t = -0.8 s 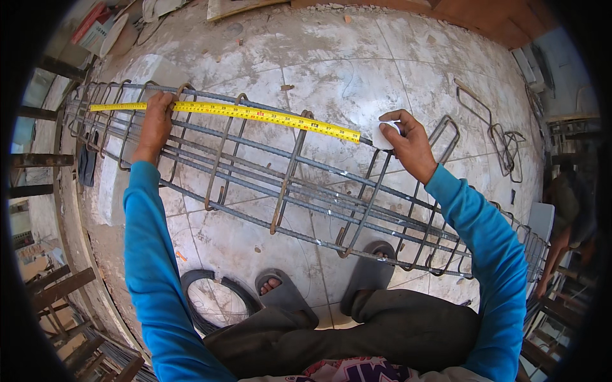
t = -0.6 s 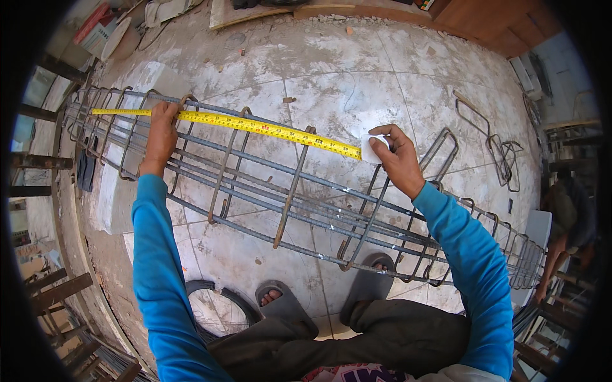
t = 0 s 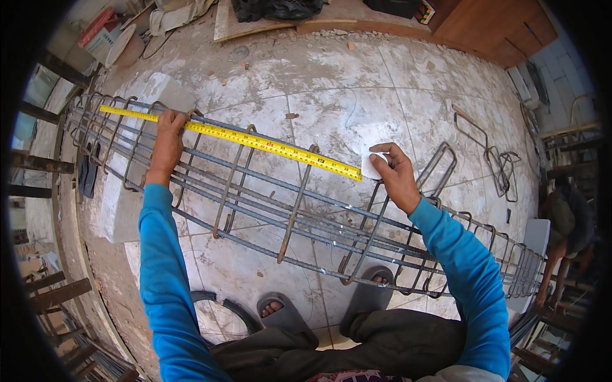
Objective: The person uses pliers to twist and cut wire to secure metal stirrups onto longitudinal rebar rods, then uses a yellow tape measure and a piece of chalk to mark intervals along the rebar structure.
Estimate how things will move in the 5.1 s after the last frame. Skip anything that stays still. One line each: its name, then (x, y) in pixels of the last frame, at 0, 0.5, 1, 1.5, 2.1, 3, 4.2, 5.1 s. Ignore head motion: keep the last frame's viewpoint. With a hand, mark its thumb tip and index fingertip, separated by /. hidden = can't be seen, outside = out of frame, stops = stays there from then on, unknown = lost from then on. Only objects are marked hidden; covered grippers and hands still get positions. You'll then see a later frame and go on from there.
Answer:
yellow tape measure strip: (218, 132) (217, 134) (214, 136) (211, 138) (214, 152) (187, 208) (184, 214) (189, 215)
white chalk piece: (373, 165) (354, 139) (294, 132) (316, 112) (348, 145) (331, 168) (256, 231) (255, 224)
left hand: (182, 127)/(187, 119) (181, 128)/(186, 121) (181, 130)/(187, 122) (180, 132)/(185, 123) (176, 142)/(182, 136) (151, 188)/(155, 185) (156, 203)/(159, 199) (159, 204)/(164, 200)
right hand: (373, 157)/(372, 151) (354, 133)/(354, 127) (292, 132)/(294, 123) (311, 111)/(316, 103) (345, 141)/(345, 132) (326, 167)/(326, 159) (254, 237)/(253, 219) (263, 232)/(254, 216)

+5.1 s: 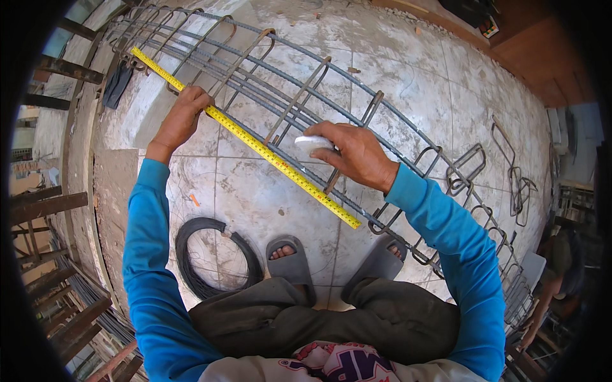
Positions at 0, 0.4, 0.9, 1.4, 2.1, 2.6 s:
white chalk piece: (313, 144) (329, 118) (332, 120) (353, 90) (369, 76) (395, 67)
right hand: (318, 155)/(315, 136) (333, 124)/(328, 110) (335, 127)/(333, 114) (352, 98)/(351, 85) (373, 79)/(371, 69) (393, 73)/(396, 63)

